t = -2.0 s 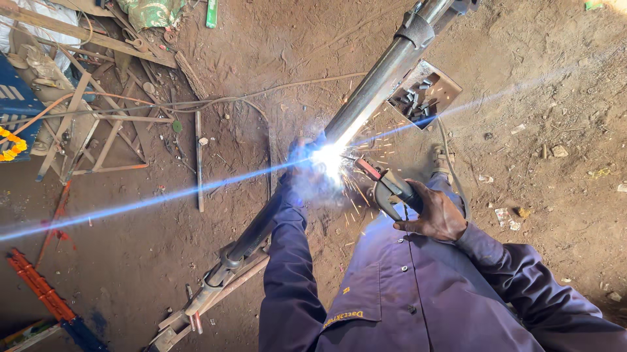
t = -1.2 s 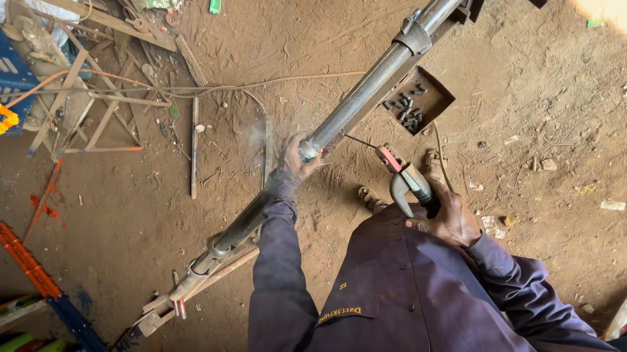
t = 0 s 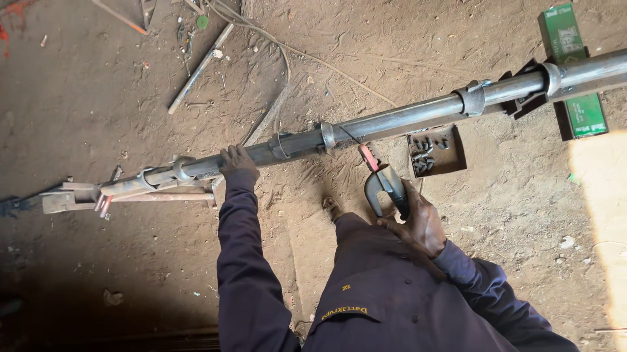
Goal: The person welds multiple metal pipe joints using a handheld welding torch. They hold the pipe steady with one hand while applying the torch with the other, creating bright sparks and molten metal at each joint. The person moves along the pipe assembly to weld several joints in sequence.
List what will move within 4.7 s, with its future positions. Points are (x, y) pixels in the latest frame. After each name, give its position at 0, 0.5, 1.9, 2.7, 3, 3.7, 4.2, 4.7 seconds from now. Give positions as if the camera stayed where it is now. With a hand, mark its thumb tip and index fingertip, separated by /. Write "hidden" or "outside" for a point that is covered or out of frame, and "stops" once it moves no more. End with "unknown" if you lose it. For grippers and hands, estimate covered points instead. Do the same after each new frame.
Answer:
welding electrode holder with red jaws: (384, 182) (374, 187) (365, 188) (365, 189) (365, 190) (365, 191) (369, 190) (392, 182)
right hand: (378, 223)/(405, 179) (371, 225)/(396, 181) (363, 226)/(385, 182) (363, 227)/(385, 183) (363, 227)/(385, 183) (364, 227)/(385, 184) (366, 227)/(380, 186) (380, 223)/(408, 179)

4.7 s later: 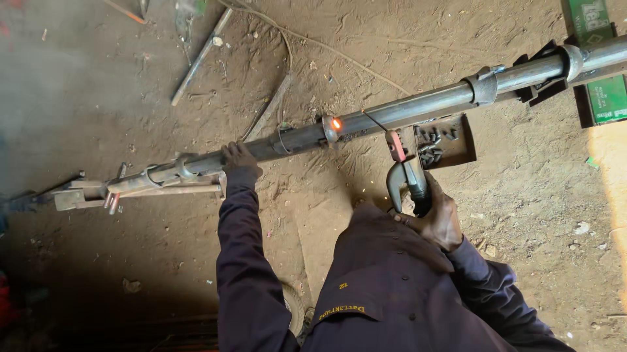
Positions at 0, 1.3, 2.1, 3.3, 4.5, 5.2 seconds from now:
welding electrode holder with red jaws: (408, 174) (371, 183) (393, 174) (401, 96) (395, 103) (397, 98)
left hand: (259, 170)/(239, 141) (263, 164)/(246, 145) (261, 168)/(244, 141) (259, 180)/(229, 151) (262, 183)/(230, 155) (265, 175)/(235, 147)
right hand: (395, 217)/(425, 170) (360, 217)/(388, 173) (379, 211)/(408, 160) (412, 110)/(397, 88) (414, 114)/(393, 91) (412, 134)/(399, 89)

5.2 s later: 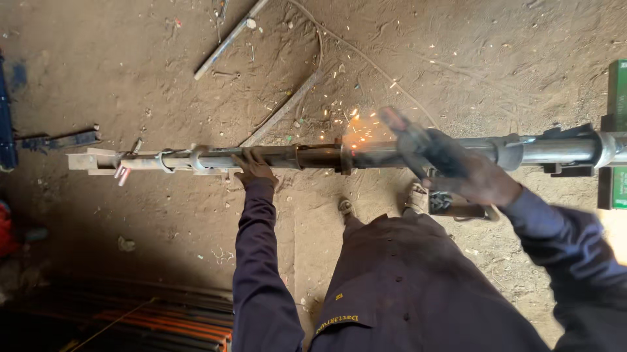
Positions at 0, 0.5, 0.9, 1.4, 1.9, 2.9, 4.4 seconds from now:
welding electrode holder with red jaws: (423, 147) (448, 208) (488, 290) (497, 272) (523, 277) (388, 219) (345, 186)
sliding steel ring collar: (295, 156) (301, 156) (280, 155) (280, 158) (280, 158) (303, 154) (283, 157)
left hand: (276, 179)/(252, 146) (312, 167)/(302, 132) (296, 164)/(292, 135) (405, 191)/(411, 186) (430, 169)/(434, 165) (316, 145)/(317, 141) (261, 171)/(253, 152)
right hand: (430, 185)/(427, 138) (418, 242)/(466, 209) (441, 298)/(505, 293) (456, 286)/(520, 281) (489, 297)/(545, 287) (376, 250)/(409, 213) (352, 223)/(354, 174)

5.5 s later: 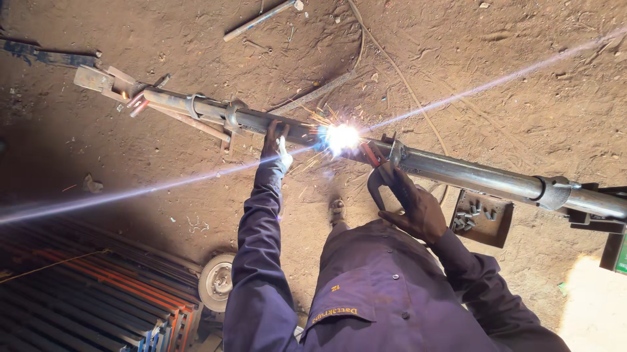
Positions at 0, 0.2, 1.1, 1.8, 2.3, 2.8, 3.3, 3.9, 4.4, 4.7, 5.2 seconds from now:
left hand: (284, 151)/(285, 124) (283, 153)/(282, 124) (278, 149)/(272, 121) (280, 151)/(270, 121) (281, 148)/(271, 124) (281, 146)/(271, 122) (280, 148)/(270, 123) (279, 147)/(270, 119) (276, 149)/(269, 121) (278, 146)/(271, 116) (281, 146)/(276, 119)

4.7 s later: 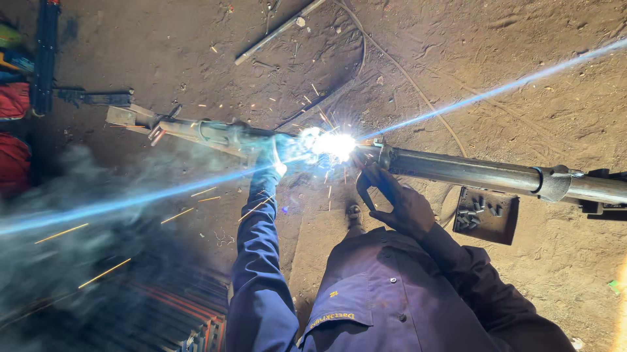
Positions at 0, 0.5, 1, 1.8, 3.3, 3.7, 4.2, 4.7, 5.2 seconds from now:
welding electrode holder with red jaws: (373, 180) (376, 178) (415, 194) (415, 236) (334, 215) (297, 208) (300, 213) (288, 202) (264, 191)
sliding steel ring collar: (318, 149) (318, 149) (318, 149) (345, 152) (338, 154) stops
left hand: (281, 159)/(273, 133) (284, 159)/(278, 135) (303, 158)/(302, 133) (343, 161)/(348, 124) (270, 144)/(273, 118) (272, 144)/(279, 121) (270, 145)/(279, 120) (270, 147)/(280, 122) (265, 147)/(273, 127)
right hand: (372, 215)/(384, 167) (373, 213)/(385, 164) (402, 226)/(435, 186) (384, 259)/(434, 240) (315, 242)/(349, 214) (279, 232)/(310, 207) (285, 238)/(314, 213) (269, 225)/(301, 203) (244, 210)/(277, 193)

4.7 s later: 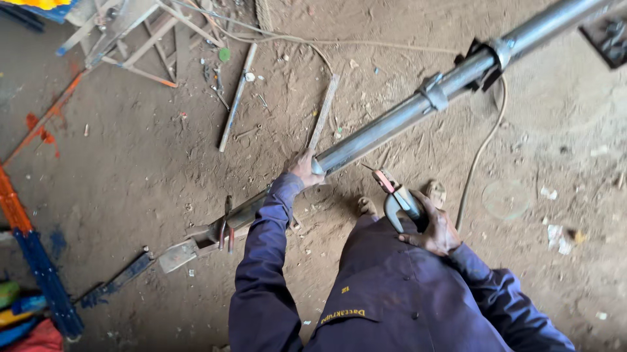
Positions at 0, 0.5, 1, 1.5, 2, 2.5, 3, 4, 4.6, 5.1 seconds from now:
welding electrode holder with red jaws: (400, 200) (364, 213) (360, 212) (356, 209) (354, 207) (350, 208) (349, 209) (398, 180) (370, 119) (347, 126)
left hand: (323, 178)/(313, 149) (322, 179)/(314, 156) (323, 176)/(315, 153) (323, 176)/(316, 152) (321, 174)/(316, 156) (316, 169)/(313, 153) (315, 171)/(310, 159) (331, 174)/(324, 146) (286, 204)/(270, 188) (292, 219)/(267, 200)
right hand: (401, 238)/(414, 190) (360, 248)/(377, 204) (354, 244)/(373, 201) (351, 240)/(370, 198) (350, 239)/(367, 197) (347, 238)/(364, 198) (346, 238)/(363, 197) (387, 219)/(417, 168) (395, 159)/(379, 98) (364, 137)/(345, 117)

